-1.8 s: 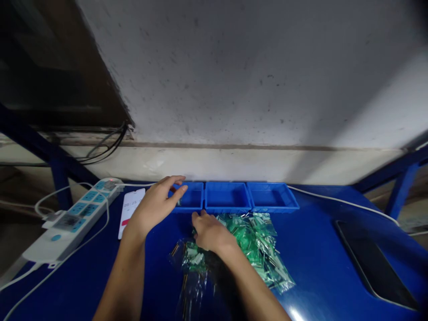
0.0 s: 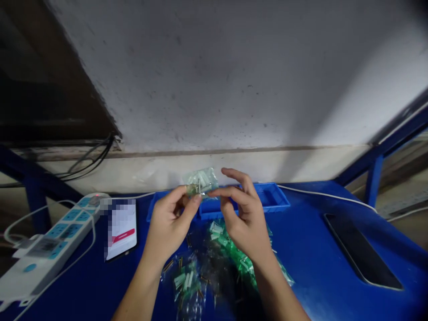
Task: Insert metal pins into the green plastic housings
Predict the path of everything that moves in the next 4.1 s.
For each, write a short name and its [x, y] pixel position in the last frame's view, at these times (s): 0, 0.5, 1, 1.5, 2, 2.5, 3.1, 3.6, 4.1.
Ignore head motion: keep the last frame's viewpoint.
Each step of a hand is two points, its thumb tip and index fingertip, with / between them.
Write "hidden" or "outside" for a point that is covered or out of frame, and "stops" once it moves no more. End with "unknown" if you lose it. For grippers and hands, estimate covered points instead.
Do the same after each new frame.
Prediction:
small clear bag of green housings: [202, 182] [208, 189] [171, 194] [180, 206] hidden hidden hidden hidden hidden
small clear bag of green housings: [217, 231] [217, 231] [217, 231] [208, 230] [201, 206] [213, 194] [209, 196] [216, 209] [229, 196]
smartphone with lit white screen: [122, 228] [122, 228] [122, 228] [122, 228] [122, 228] [122, 228] [118, 236] [129, 227] [133, 223]
left hand: [198, 197]/[199, 201] [189, 192]/[200, 197] [168, 190]/[168, 197] [183, 197]/[181, 199] [194, 189]/[206, 207] [201, 200]/[209, 201] [145, 238]/[119, 233] [143, 237]/[118, 233] [147, 235]/[123, 232]
right hand: [223, 199]/[209, 196] [221, 193]/[211, 188] [203, 233]/[204, 231] [207, 230]/[213, 237] [212, 216]/[200, 215] [221, 187]/[218, 204] [222, 197]/[221, 215] [228, 203]/[227, 221] [242, 193]/[239, 206]

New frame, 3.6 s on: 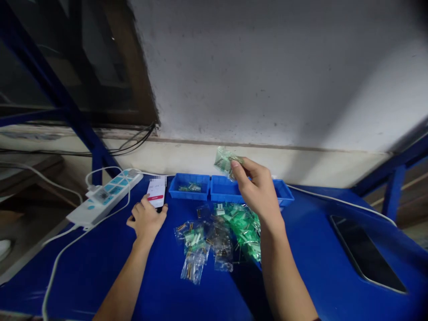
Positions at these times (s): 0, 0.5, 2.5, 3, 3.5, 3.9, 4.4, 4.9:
small clear bag of green housings: [225, 161] [236, 163] [242, 183] [235, 183] [220, 218] [219, 211] [222, 215] [225, 174]
right hand: [234, 162]/[232, 177] [245, 162]/[243, 175] [246, 180]/[245, 188] [241, 173]/[249, 188] [230, 222]/[220, 214] [223, 227]/[218, 218] [230, 219]/[227, 217] [236, 173]/[230, 174]

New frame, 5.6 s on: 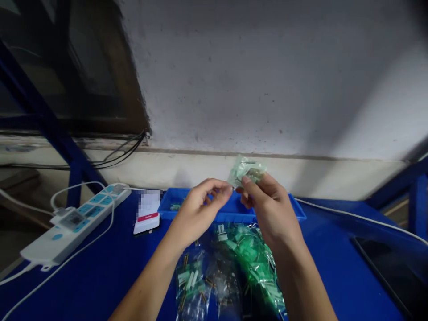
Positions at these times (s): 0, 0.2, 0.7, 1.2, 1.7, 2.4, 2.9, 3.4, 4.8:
small clear bag of green housings: [245, 173] [228, 190] [220, 186] [215, 192] [191, 205] hidden hidden hidden hidden
small clear bag of green housings: [221, 234] [221, 234] [221, 234] [221, 234] [221, 234] [221, 234] [219, 230] [220, 192] [228, 209]
left hand: [229, 190]/[234, 194] [212, 177]/[224, 196] [220, 187]/[221, 184] [206, 179]/[215, 192] [194, 190]/[195, 184] [201, 196]/[210, 204] [205, 197]/[216, 200] [210, 186]/[217, 193] [211, 214]/[224, 204]
right hand: [241, 179]/[242, 187] [234, 190]/[228, 187] [236, 186]/[228, 192] [231, 194]/[223, 192] [232, 219]/[224, 207] [225, 231]/[221, 227] [227, 229]/[224, 234] [231, 200]/[217, 191] [235, 202]/[227, 217]

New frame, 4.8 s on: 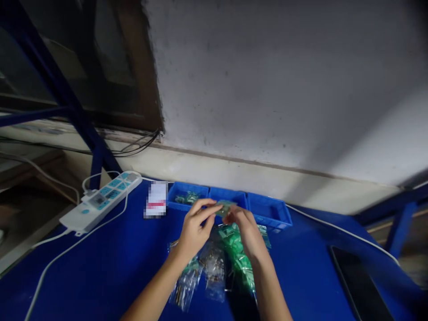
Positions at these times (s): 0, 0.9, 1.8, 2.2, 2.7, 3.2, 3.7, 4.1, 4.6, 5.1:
small clear bag of green housings: [225, 210] [212, 239] hidden hidden hidden hidden hidden hidden hidden hidden
small clear bag of green housings: hidden hidden hidden [224, 230] [200, 236] [210, 237] [187, 198] hidden hidden hidden
small clear bag of green housings: hidden hidden hidden hidden hidden hidden hidden [228, 232] [210, 229] [219, 231]
left hand: [211, 212]/[223, 206] [206, 252]/[212, 242] [189, 226]/[182, 211] [201, 238]/[206, 238] [193, 238]/[196, 234] [196, 239]/[205, 239] [190, 204]/[184, 192] [210, 233]/[212, 231] [208, 229]/[209, 228] [207, 239]/[214, 233]
right hand: [232, 206]/[224, 216] [217, 241]/[210, 233] [236, 232]/[236, 229] [234, 237]/[229, 227] [207, 251]/[202, 243] [219, 240]/[214, 236] [231, 237]/[229, 230] [234, 239]/[234, 230] [216, 248]/[209, 242] [223, 240]/[219, 237]

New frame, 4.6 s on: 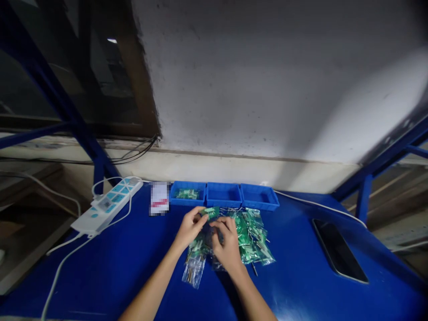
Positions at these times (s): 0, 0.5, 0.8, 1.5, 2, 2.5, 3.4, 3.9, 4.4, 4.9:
small clear bag of green housings: [211, 215] [218, 216] [210, 220] [204, 220] hidden hidden hidden hidden hidden hidden
small clear bag of green housings: hidden hidden hidden hidden [236, 220] [232, 218] [210, 221] [214, 217] [206, 219] [218, 218]
left hand: [209, 215]/[210, 216] [208, 223]/[214, 218] [204, 218]/[206, 219] [202, 216]/[203, 225] [194, 206]/[191, 206] [183, 205]/[181, 201] [204, 215]/[206, 217] [207, 227]/[211, 227] [200, 217]/[207, 227] [207, 228]/[216, 217]
right hand: [217, 229]/[210, 225] [222, 222]/[219, 221] [221, 229]/[212, 219] [213, 231]/[204, 223] [233, 217]/[241, 213] [236, 215]/[235, 216] [218, 231]/[211, 224] [217, 224]/[214, 225] [215, 230]/[207, 218] [217, 221]/[213, 223]

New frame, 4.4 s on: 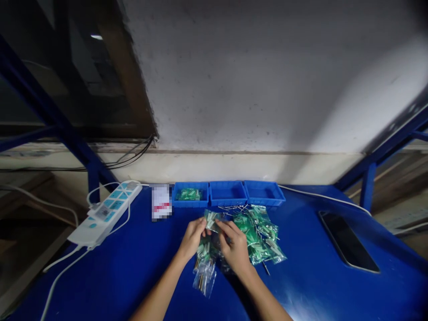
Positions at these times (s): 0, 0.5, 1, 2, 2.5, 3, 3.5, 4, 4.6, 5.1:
small clear bag of green housings: [213, 221] [225, 219] [217, 221] hidden hidden hidden hidden hidden hidden hidden
left hand: [207, 219]/[214, 229] [214, 230]/[223, 218] [211, 221]/[209, 231] [225, 234]/[228, 224] [216, 226]/[221, 213] [215, 220]/[222, 217] [218, 224]/[222, 220] [217, 220]/[218, 222] [219, 223]/[219, 227] [219, 223]/[219, 226]
right hand: [223, 232]/[213, 220] [225, 222]/[220, 224] [224, 235]/[212, 226] [241, 218]/[237, 225] [227, 222]/[225, 220] [225, 222]/[222, 220] [228, 222]/[228, 215] [226, 222]/[224, 224] [222, 225]/[222, 218] [223, 224]/[222, 220]

